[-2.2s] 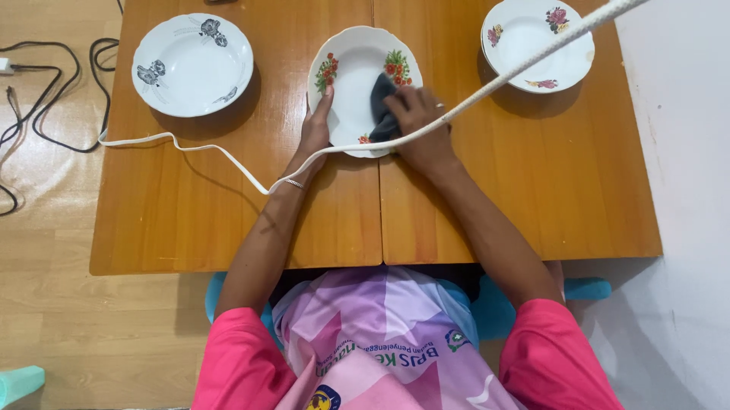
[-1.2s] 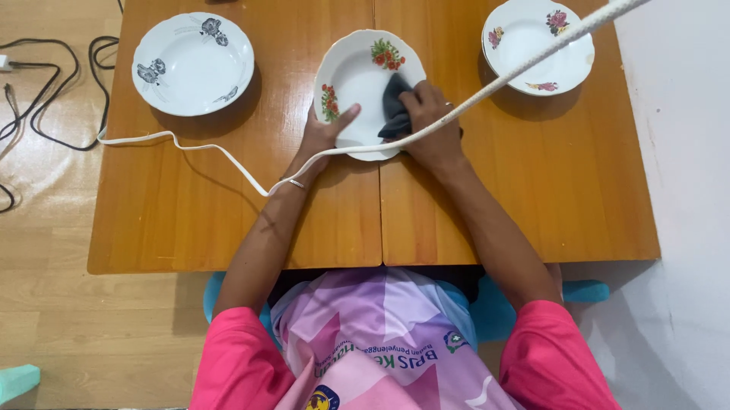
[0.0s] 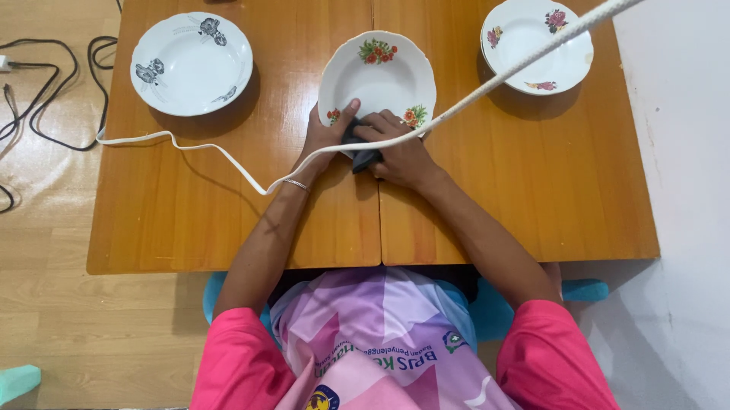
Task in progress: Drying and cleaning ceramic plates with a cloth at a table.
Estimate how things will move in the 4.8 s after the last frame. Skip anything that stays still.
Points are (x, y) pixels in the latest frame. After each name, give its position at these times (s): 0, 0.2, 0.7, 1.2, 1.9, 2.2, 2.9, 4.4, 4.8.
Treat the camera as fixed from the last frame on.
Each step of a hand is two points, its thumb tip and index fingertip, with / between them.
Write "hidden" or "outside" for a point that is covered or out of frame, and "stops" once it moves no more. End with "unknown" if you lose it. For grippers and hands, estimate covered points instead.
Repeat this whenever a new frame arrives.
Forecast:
white plate with red-orange flowers: (376, 93) (376, 96) (376, 97) (399, 117) (395, 113) (386, 105) (389, 107) (396, 114) (394, 115)
dark grey and yellow cloth: (363, 145) (378, 112) (359, 119) (369, 104) (426, 78) (417, 98) (406, 82) (367, 105) (375, 104)
left hand: (357, 102)/(355, 97) (349, 97)/(354, 95) (358, 110)/(356, 99) (385, 146)/(373, 107) (390, 140)/(375, 106) (382, 126)/(366, 100) (382, 128)/(368, 109) (385, 136)/(374, 113) (383, 135)/(375, 110)
right hand: (374, 157)/(360, 132) (392, 130)/(380, 107) (374, 138)/(361, 104) (379, 113)/(372, 78) (423, 91)/(427, 50) (414, 112)/(421, 85) (408, 102)/(407, 65) (380, 121)/(372, 92) (378, 122)/(376, 87)

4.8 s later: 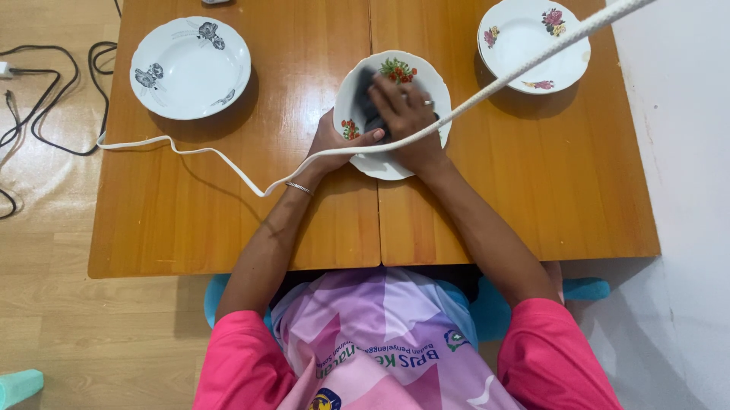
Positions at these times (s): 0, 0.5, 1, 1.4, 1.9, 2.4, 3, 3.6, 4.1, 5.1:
dark grey and yellow cloth: (373, 105) (391, 89) (383, 95) (376, 101) (380, 102) (379, 98) (370, 101) (384, 101) (374, 105) (396, 97)
right hand: (376, 122)/(374, 88) (388, 110)/(392, 70) (377, 118)/(388, 73) (373, 124)/(380, 74) (369, 129)/(389, 77) (369, 124)/(401, 62) (367, 127)/(364, 83) (367, 126)/(378, 75) (370, 123)/(367, 85) (377, 113)/(383, 69)

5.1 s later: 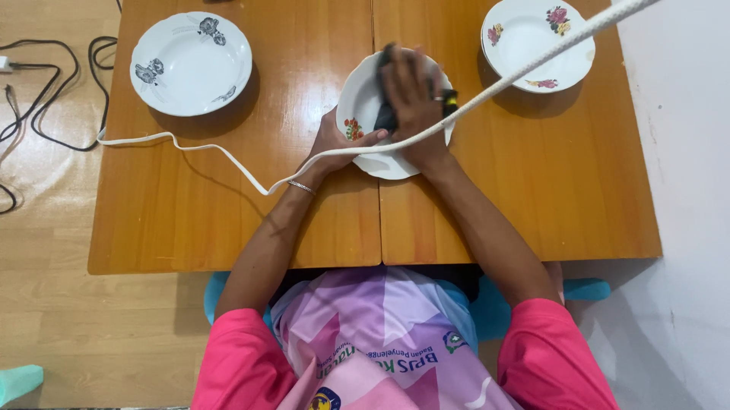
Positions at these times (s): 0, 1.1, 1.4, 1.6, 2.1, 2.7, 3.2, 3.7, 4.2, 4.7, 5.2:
dark grey and yellow cloth: (398, 96) (396, 97) (384, 102) (393, 96) (386, 107) (388, 106) (394, 100) (388, 103) (386, 107) (387, 109) (376, 122)
left hand: (385, 137)/(374, 110) (386, 139)/(374, 110) (386, 140)/(373, 116) (385, 138)/(370, 99) (381, 128)/(361, 79) (382, 132)/(363, 84) (364, 130)/(355, 84) (369, 133)/(358, 86) (367, 121)/(358, 87) (372, 132)/(362, 88) (366, 129)/(360, 91)
right hand: (379, 111)/(385, 67) (373, 112)/(372, 71) (365, 122)/(359, 87) (379, 107)/(376, 69) (374, 120)/(366, 85) (362, 127)/(359, 85) (383, 114)/(381, 68) (374, 118)/(368, 78) (370, 122)/(361, 87) (371, 119)/(367, 81) (364, 132)/(353, 101)

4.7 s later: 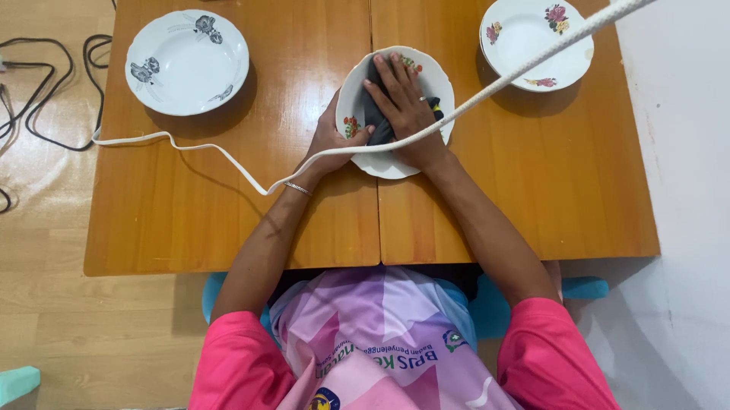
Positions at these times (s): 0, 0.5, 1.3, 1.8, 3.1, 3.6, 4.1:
white plate with red-orange flowers: (396, 112) (394, 114) (391, 108) (365, 79) (358, 105) stops
dark grey and yellow cloth: (386, 107) (374, 121) (406, 110) (398, 106) (349, 147) (347, 145) (348, 135)
left hand: (371, 130)/(361, 86) (365, 127)/(359, 89) (357, 105)/(353, 89) (343, 102)/(319, 71) (289, 90)/(348, 80) (306, 98)/(342, 88) (307, 92)/(347, 86)
right hand: (369, 118)/(365, 79) (362, 131)/(351, 100) (396, 122)/(395, 92) (399, 123)/(389, 91) (359, 162)/(332, 125) (355, 159)/(332, 124) (347, 156)/(330, 117)

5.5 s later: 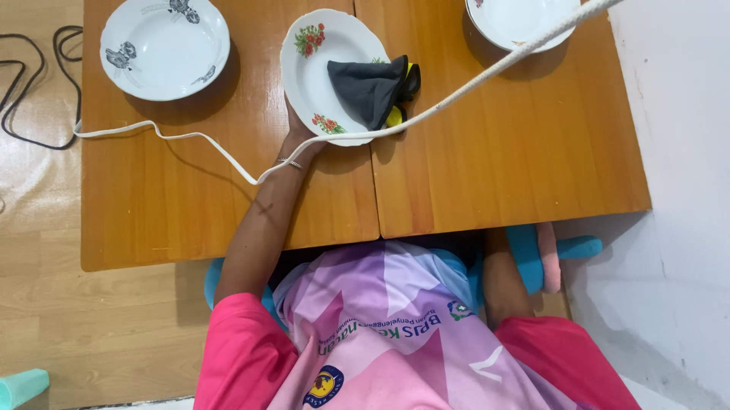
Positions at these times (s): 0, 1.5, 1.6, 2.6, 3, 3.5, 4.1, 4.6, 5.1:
white plate with red-orange flowers: (338, 77) (341, 76) (342, 75) (345, 85) (348, 87) (346, 85) (356, 92) stops
left hand: (305, 81)/(343, 68) (305, 60)/(349, 48) (309, 57)/(353, 46) (246, 124)/(295, 111) (235, 145)/(283, 131) (251, 155)/(296, 142) (328, 67)/(372, 54) (287, 44)/(343, 42) (321, 78)/(313, 69)
right hand: (529, 192)/(545, 184) (532, 189)/(527, 181) (530, 192)/(523, 184) (510, 215)/(532, 201) (527, 212)/(524, 201) (554, 209)/(540, 193) (554, 196)/(544, 184) (559, 195)/(561, 184) (581, 230)/(583, 228)

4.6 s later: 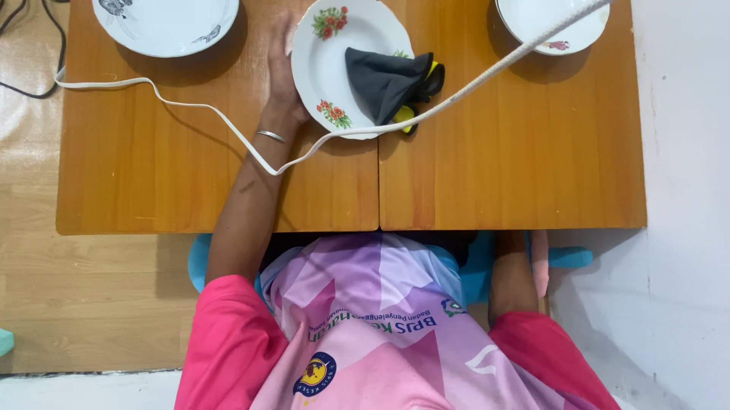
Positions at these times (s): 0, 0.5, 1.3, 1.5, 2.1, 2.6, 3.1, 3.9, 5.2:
white plate with red-orange flowers: (354, 66) (350, 68) (349, 78) (349, 78) (354, 72) (360, 74) (362, 78) stops
dark grey and yellow cloth: (392, 85) (392, 85) (368, 67) (365, 71) (332, 76) (342, 85) (353, 83) (371, 68) (342, 112)
left hand: (283, 11)/(344, 17) (318, 54)/(310, 43) (359, 91)/(353, 70) (359, 96)/(361, 73) (300, 35)/(338, 31) (307, 34)/(349, 32) (313, 37)/(346, 36) (314, 44)/(347, 43) (317, 47)/(354, 54)
right hand: (548, 201)/(550, 189) (565, 237)/(567, 235) (392, 89)/(391, 57) (378, 103)/(373, 66) (353, 128)/(334, 93) (359, 126)/(341, 95) (355, 131)/(354, 96) (365, 96)/(374, 62) (360, 121)/(355, 90)

